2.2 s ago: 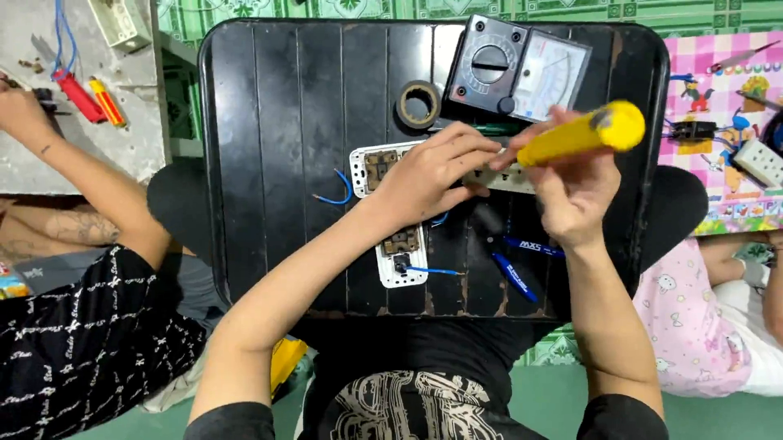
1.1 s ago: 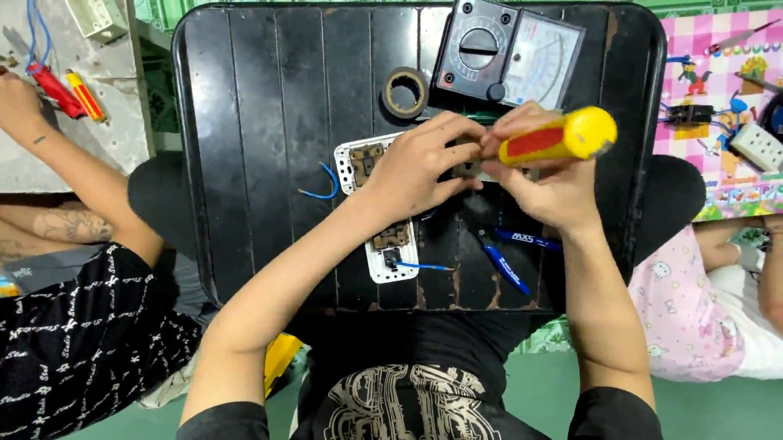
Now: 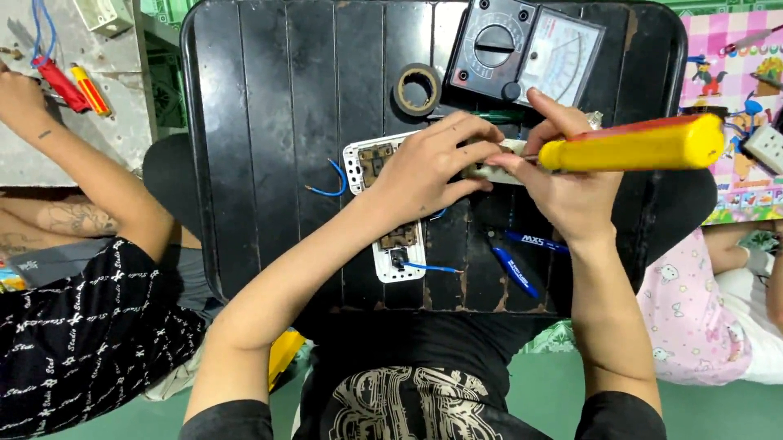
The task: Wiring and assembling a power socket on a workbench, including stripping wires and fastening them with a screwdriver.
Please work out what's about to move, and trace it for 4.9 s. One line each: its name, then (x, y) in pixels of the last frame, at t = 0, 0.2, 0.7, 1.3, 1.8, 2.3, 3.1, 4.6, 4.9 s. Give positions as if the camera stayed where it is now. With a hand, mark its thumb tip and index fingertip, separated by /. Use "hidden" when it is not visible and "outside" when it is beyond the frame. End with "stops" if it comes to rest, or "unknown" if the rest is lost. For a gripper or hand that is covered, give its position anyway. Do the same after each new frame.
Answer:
large yellow and red screwdriver: (599, 150) (590, 149) (560, 170) (568, 131) (625, 133) (663, 123) (679, 119) (636, 127) (644, 119)
left hand: (492, 183)/(497, 155) (490, 181)/(497, 155) (492, 183)/(494, 155) (492, 184)/(491, 156) (494, 184)/(497, 155) (498, 178)/(488, 166) (502, 160)/(489, 155) (499, 173)/(481, 166) (494, 171)/(483, 169)
right hand: (493, 157)/(533, 95) (497, 160)/(541, 90) (506, 166)/(514, 129) (512, 153)/(520, 149) (547, 143)/(593, 82) (588, 126)/(648, 70) (613, 115)/(669, 67) (605, 119)/(600, 127) (583, 117)/(635, 75)

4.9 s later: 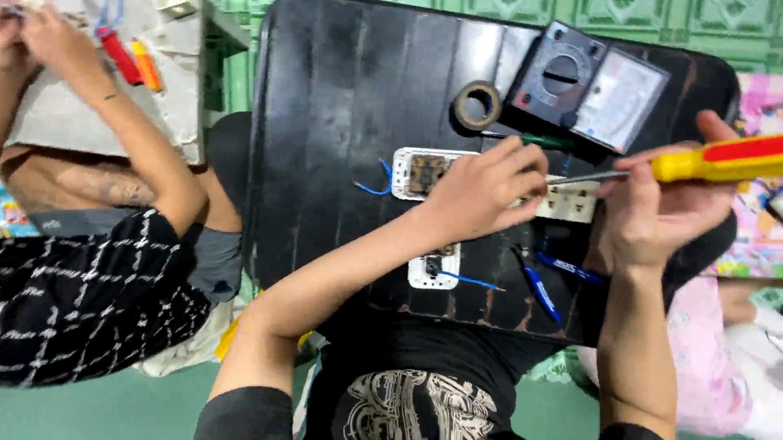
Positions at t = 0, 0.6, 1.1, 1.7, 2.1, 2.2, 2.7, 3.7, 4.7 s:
large yellow and red screwdriver: (703, 163) (735, 171) outside (639, 220) (674, 172) (695, 176) (712, 201) (670, 265) outside
cream three-outlet socket cover: (559, 198) (559, 198) (559, 198) (559, 198) (559, 198) (559, 198) (559, 198) (559, 198) (566, 215)
left hand: (542, 193)/(532, 189) (543, 189)/(530, 192) (512, 221)/(497, 209) (470, 252)/(470, 222) (439, 258)/(438, 234) (440, 261)/(442, 234) (450, 271)/(472, 260) (439, 201)/(469, 126) (547, 195)/(552, 182)
right hand: (642, 153)/(700, 120) (669, 161)/(736, 126) (720, 175)/outside (564, 225)/(629, 176) (626, 188)/(677, 136) (646, 179)/(706, 136) (682, 209)/(741, 158) (724, 316)/(683, 283) (721, 193)/outside

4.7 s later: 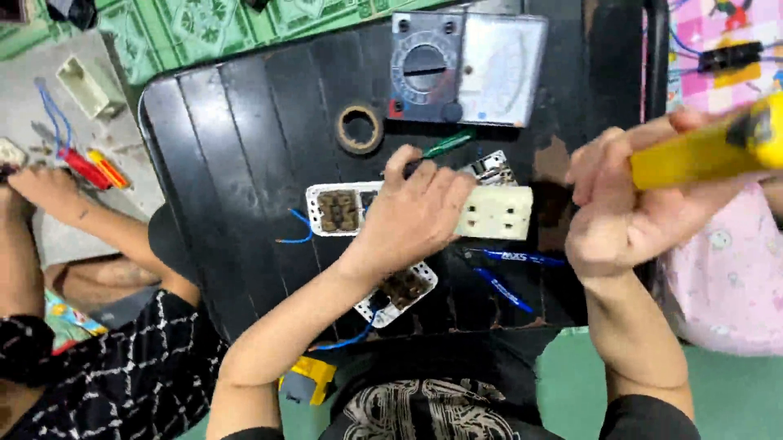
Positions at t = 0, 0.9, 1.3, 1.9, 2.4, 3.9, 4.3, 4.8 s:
large yellow and red screwdriver: (685, 159) (617, 169) (614, 167) (592, 137) (627, 250) (517, 287) (524, 288) (525, 283)
cream three-outlet socket cover: (485, 211) (344, 172) (340, 177) (316, 167) stops
black socket base with brass contacts: (492, 171) (492, 171) (492, 171) (474, 196) (468, 191) (478, 189) stops
left hand: (456, 198)/(452, 185) (335, 167)/(340, 162) (356, 178)/(358, 140) (463, 219)/(472, 203) (460, 214)/(459, 197) (466, 218)/(475, 193) (461, 214)/(473, 190) (454, 209)/(474, 187)
right hand: (619, 158)/(709, 148) (610, 206)/(569, 148) (568, 198)/(576, 142) (570, 163)/(563, 120) (653, 262)/(656, 235) (509, 304)/(526, 279) (522, 305)/(532, 279) (528, 307)/(537, 278)

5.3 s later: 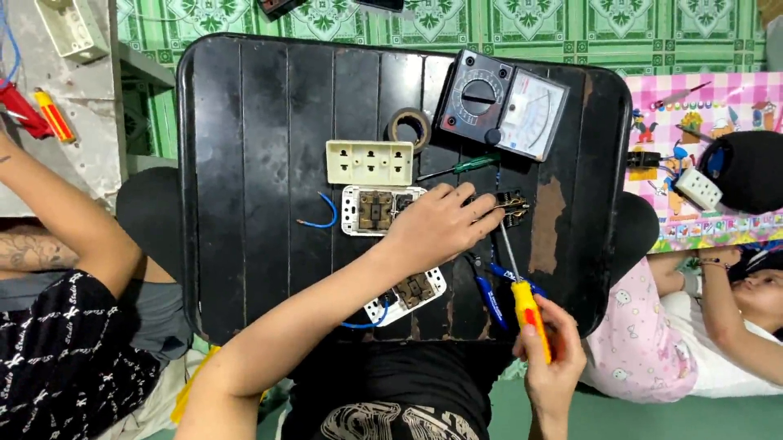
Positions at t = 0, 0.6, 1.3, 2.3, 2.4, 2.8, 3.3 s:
large yellow and red screwdriver: (524, 299) (531, 295) (530, 291) (526, 292) (526, 292) (580, 276) (524, 289)
left hand: (473, 225)/(499, 209) (473, 222)/(498, 207) (474, 225)/(498, 205) (468, 224)/(501, 210) (469, 229)/(500, 209) (472, 235)/(486, 204) (468, 214)/(475, 210)
right hand: (524, 324)/(536, 299) (525, 318)/(557, 294) (542, 312)/(555, 287) (518, 310)/(545, 288) (518, 310)/(542, 284) (569, 289)/(588, 270) (518, 306)/(527, 284)

